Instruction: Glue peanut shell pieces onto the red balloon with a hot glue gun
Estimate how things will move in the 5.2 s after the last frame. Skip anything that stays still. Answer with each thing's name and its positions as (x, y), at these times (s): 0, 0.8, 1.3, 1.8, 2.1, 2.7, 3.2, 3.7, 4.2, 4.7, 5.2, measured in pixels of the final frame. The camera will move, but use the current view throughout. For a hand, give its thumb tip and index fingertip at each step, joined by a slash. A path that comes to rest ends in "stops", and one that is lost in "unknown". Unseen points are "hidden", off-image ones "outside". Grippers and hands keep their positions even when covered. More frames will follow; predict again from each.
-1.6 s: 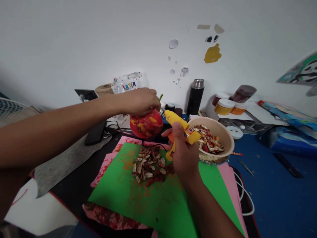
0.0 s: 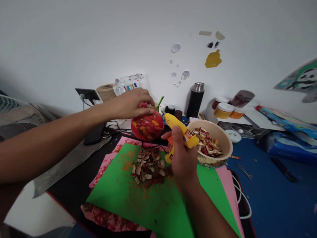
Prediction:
yellow hot glue gun: (179, 130) (174, 132) (173, 132) (171, 132) (172, 132) (171, 132) (174, 132) (173, 132) (169, 132) (178, 142) (169, 143)
left hand: (154, 113)/(154, 109) (143, 134)/(138, 108) (141, 126)/(137, 111) (138, 123)/(137, 108) (140, 123)/(137, 108) (136, 120)/(134, 107) (133, 115)/(133, 112) (143, 128)/(138, 107) (136, 129)/(141, 110) (140, 125)/(140, 110) (135, 128)/(140, 109)
right hand: (174, 124)/(163, 139) (167, 126)/(160, 140) (165, 126)/(160, 140) (165, 126)/(158, 142) (163, 127)/(159, 141) (163, 127)/(158, 142) (166, 127)/(160, 140) (166, 127)/(160, 141) (163, 129)/(156, 143) (174, 137)/(166, 147) (160, 140)/(157, 150)

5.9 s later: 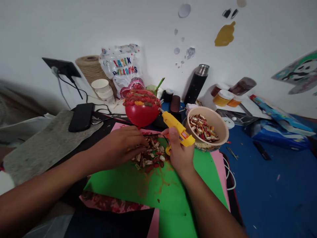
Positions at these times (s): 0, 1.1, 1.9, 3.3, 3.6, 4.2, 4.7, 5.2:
red balloon partly covered with peanut shells: (142, 108) (145, 111) (145, 115) (145, 113) (144, 114) stops
yellow hot glue gun: (177, 129) (182, 123) (181, 123) (184, 120) (184, 121) (182, 121) (179, 122) (176, 124)
left hand: (147, 148)/(147, 151) (139, 111)/(137, 94) (133, 125)/(139, 94) (143, 130)/(145, 100) (141, 129)/(144, 99) (140, 130)/(145, 124) (148, 166)/(146, 168) (147, 164)/(150, 165)
right hand: (169, 125)/(163, 135) (178, 119)/(167, 128) (177, 119)/(167, 128) (180, 118)/(168, 127) (180, 118)/(168, 127) (177, 117)/(169, 127) (173, 119)/(166, 129) (168, 122)/(162, 130)

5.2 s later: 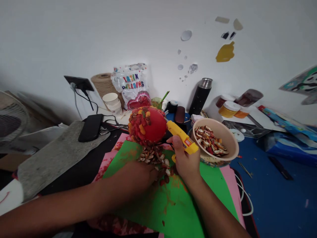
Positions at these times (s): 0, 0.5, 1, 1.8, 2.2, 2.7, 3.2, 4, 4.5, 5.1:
yellow hot glue gun: (181, 137) (179, 138) (184, 136) (175, 149) (175, 147) (175, 146) (172, 148) (175, 145) (184, 138) (187, 140)
peanut shell piece: hidden hidden (159, 181) (158, 148) (158, 151) (158, 152) (156, 156) (142, 127) (161, 167) (166, 181)
left hand: (151, 177)/(154, 179) (154, 176)/(154, 181) (158, 179)/(157, 181) (161, 151)/(151, 147) (160, 154)/(152, 150) (159, 151)/(154, 150) (157, 155)/(152, 152) (140, 126)/(141, 121) (160, 167)/(162, 161) (167, 190)/(169, 180)
right hand: (173, 134)/(167, 142) (170, 136)/(166, 145) (177, 133)/(170, 141) (158, 147)/(159, 154) (159, 145)/(159, 153) (160, 144)/(162, 154) (157, 147)/(159, 156) (171, 144)/(158, 151) (192, 136)/(165, 139) (192, 135)/(168, 141)

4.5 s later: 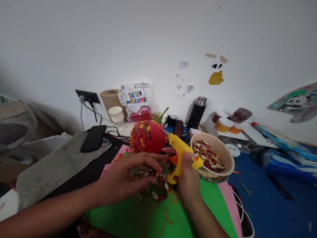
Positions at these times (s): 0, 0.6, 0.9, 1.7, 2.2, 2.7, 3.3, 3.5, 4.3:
yellow hot glue gun: (182, 151) (184, 153) (189, 148) (173, 159) (171, 159) stops
peanut shell piece: (159, 178) (164, 193) (160, 180) (147, 141) (148, 142) (148, 142) (146, 140) stops
left hand: (158, 179)/(161, 172) (165, 203)/(167, 192) (159, 183)/(160, 176) (148, 141)/(146, 137) (150, 143)/(148, 137) (150, 144)/(149, 138) (149, 143)/(147, 137) (148, 142)/(146, 137) (146, 142)/(144, 135)
right hand: (188, 149)/(165, 152) (188, 149)/(167, 154) (193, 145)/(170, 148) (168, 155)/(158, 169) (166, 156)/(161, 173) (165, 156)/(162, 174) (163, 156)/(163, 174) stops

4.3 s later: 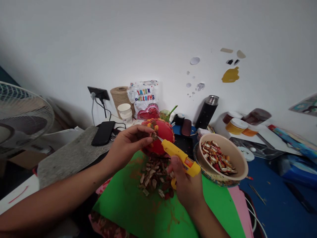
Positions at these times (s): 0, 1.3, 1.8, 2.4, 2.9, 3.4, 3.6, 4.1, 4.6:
yellow hot glue gun: (179, 158) (176, 159) (177, 159) (177, 158) (188, 153) (190, 152) (189, 152) (186, 152) (184, 154)
peanut shell piece: (154, 136) (154, 137) (154, 136) (152, 135) (103, 97) hidden hidden hidden hidden
left hand: (155, 139)/(152, 133) (155, 140)/(152, 134) (154, 139)/(151, 133) (154, 138)/(149, 132) (108, 101)/(93, 93) (146, 156)/(153, 158) (150, 156)/(157, 156) (154, 152)/(159, 152) (154, 152)/(159, 151)
right hand: (172, 153)/(171, 173) (169, 156)/(169, 174) (168, 155)/(169, 174) (170, 154)/(169, 172) (184, 148)/(174, 164) (185, 146)/(175, 163) (185, 147)/(173, 161) (182, 148)/(172, 163) (176, 150)/(170, 161)

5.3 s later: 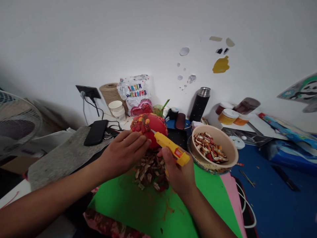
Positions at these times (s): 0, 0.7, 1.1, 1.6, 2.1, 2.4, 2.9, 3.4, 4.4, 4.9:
yellow hot glue gun: (171, 149) (170, 149) (170, 149) (170, 149) (170, 149) (175, 147) (182, 143) stops
left hand: (143, 146)/(150, 143) (142, 148)/(149, 145) (142, 146)/(149, 142) (142, 148)/(148, 147) (143, 148)/(149, 146) (143, 148)/(148, 146) (143, 166)/(144, 170) (146, 173)/(157, 171) (150, 172)/(152, 176) (145, 170)/(149, 171)
right hand: (162, 145)/(161, 160) (161, 146)/(163, 162) (161, 147)/(163, 162) (161, 147)/(163, 163) (162, 146)/(164, 162) (166, 143)/(160, 154) (176, 136)/(168, 149) (174, 138)/(165, 150) (174, 139)/(165, 150) (172, 138)/(165, 150)

